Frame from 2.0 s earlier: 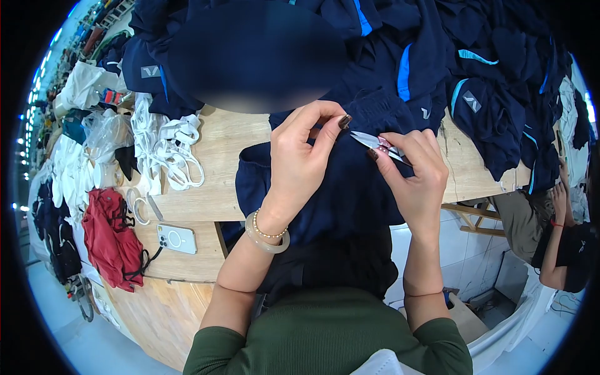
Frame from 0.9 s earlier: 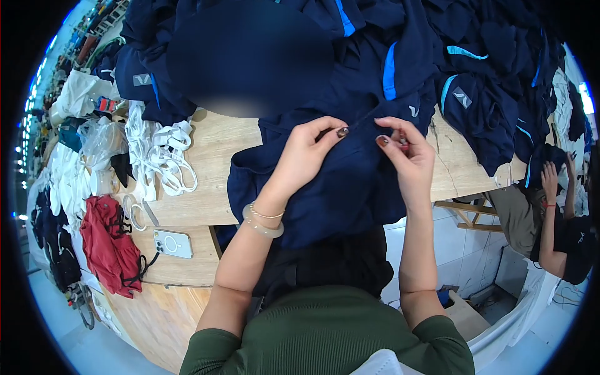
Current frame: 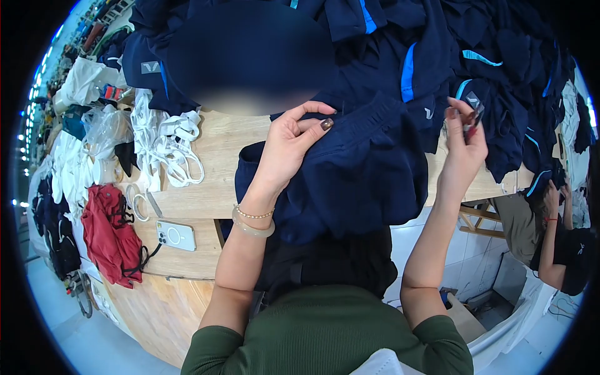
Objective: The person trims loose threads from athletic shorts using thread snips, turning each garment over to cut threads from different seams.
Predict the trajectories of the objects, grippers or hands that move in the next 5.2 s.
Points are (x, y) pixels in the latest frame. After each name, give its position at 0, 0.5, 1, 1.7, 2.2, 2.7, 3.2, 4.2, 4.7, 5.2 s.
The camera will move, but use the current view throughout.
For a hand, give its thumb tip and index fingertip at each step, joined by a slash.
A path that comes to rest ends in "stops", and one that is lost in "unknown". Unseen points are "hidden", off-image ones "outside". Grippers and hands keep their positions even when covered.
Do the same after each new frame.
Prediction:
red-handled thread snips: (471, 120) (433, 126) (392, 146) (394, 142) (401, 140) (393, 139) (384, 142) (391, 134) (390, 133) (400, 130)
left hand: (329, 124)/(333, 112) (344, 128)/(347, 114) (348, 126)/(353, 113) (352, 133)/(358, 115) (356, 140)/(362, 117) (352, 136)/(359, 112) (352, 139)/(358, 118) (348, 138)/(351, 120) stops
right hand: (446, 111)/(447, 106) (414, 124)/(424, 116) (383, 155)/(399, 135) (379, 151)/(389, 134) (393, 148)/(403, 131) (387, 152)/(398, 135) (383, 153)/(389, 134) (386, 146)/(397, 124) (381, 144)/(389, 126) unknown

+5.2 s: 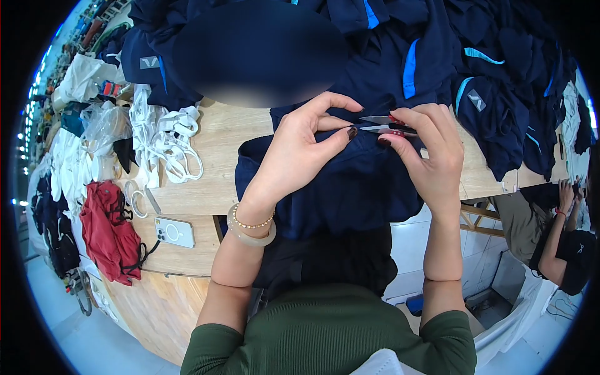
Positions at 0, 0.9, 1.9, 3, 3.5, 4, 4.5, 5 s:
red-handled thread snips: (403, 126) (418, 122) (393, 135) (407, 122) (410, 116) (408, 113) (401, 109) (401, 105)
left hand: (346, 134)/(352, 111) (351, 137)/(359, 118) (351, 131)/(355, 113) (345, 122)/(349, 111) (363, 130)/(360, 124) (326, 117)/(319, 110) (340, 131)/(341, 129) (351, 134)/(346, 132)

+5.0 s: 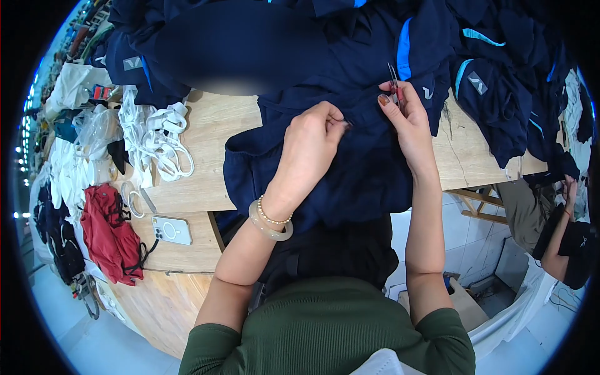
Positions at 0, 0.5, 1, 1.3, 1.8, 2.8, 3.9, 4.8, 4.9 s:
red-handled thread snips: (395, 88) (402, 87) (377, 141) (373, 137) (385, 128) (387, 82) (390, 83) (352, 105) (351, 105)
left hand: (341, 121)/(336, 119) (341, 125)/(339, 121) (337, 131)/(341, 125) (338, 134)/(340, 133) (323, 113)/(324, 113) (301, 97)/(302, 95) (335, 123)/(329, 115) (323, 110)/(323, 109) (323, 109)/(324, 108)
right hand: (382, 96)/(384, 89) (402, 96)/(389, 91) (380, 141)/(374, 155) (377, 134)/(372, 155) (393, 128)/(383, 148) (388, 84)/(377, 94) (390, 88)/(380, 92) (366, 110)/(365, 95) (364, 110)/(362, 95)

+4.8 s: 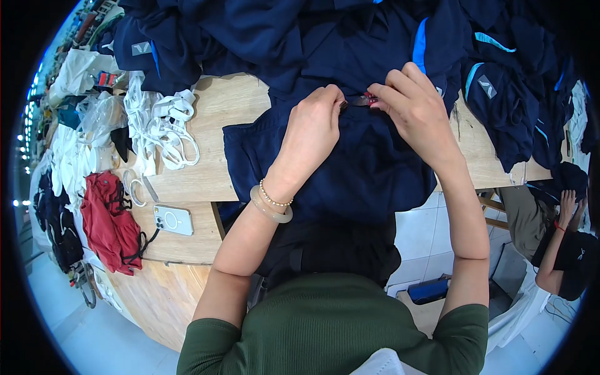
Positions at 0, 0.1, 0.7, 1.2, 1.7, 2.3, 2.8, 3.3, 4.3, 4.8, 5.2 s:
navy athletic shorts: (337, 161) (337, 161) (337, 158) (336, 156) (321, 140) (342, 128) (328, 139) (337, 142) (339, 141) (340, 141) (334, 141)
red-handled thread snips: (367, 99) (366, 100) (415, 69) (393, 99) (392, 105) (420, 119) (451, 108) (423, 123) (423, 128) (423, 131) (413, 123)
left hand: (336, 103)/(337, 102) (337, 103)/(337, 101) (301, 77)/(301, 84) (295, 111)/(293, 95) (233, 66)/(229, 40) (261, 135)/(272, 95) (243, 148)/(234, 140) (182, 224)/(147, 177) unknown
right hand: (380, 106)/(380, 91) (379, 106)/(377, 91) (419, 80)/(420, 72) (389, 106)/(378, 115) (395, 114)/(388, 127) (413, 121)/(398, 116) (451, 119)/(424, 106) (415, 131)/(401, 121) unknown

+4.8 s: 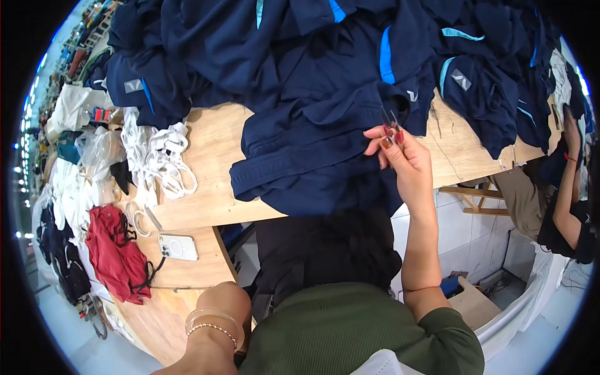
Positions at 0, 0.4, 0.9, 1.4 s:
navy athletic shorts: (321, 156) (314, 156) (313, 155) (308, 154)
red-handled thread snips: (395, 134) (384, 128) (353, 111) (353, 116)
right hand: (384, 138)/(369, 134) (374, 134)/(358, 133) (345, 118)/(329, 122) (346, 122)/(329, 126)

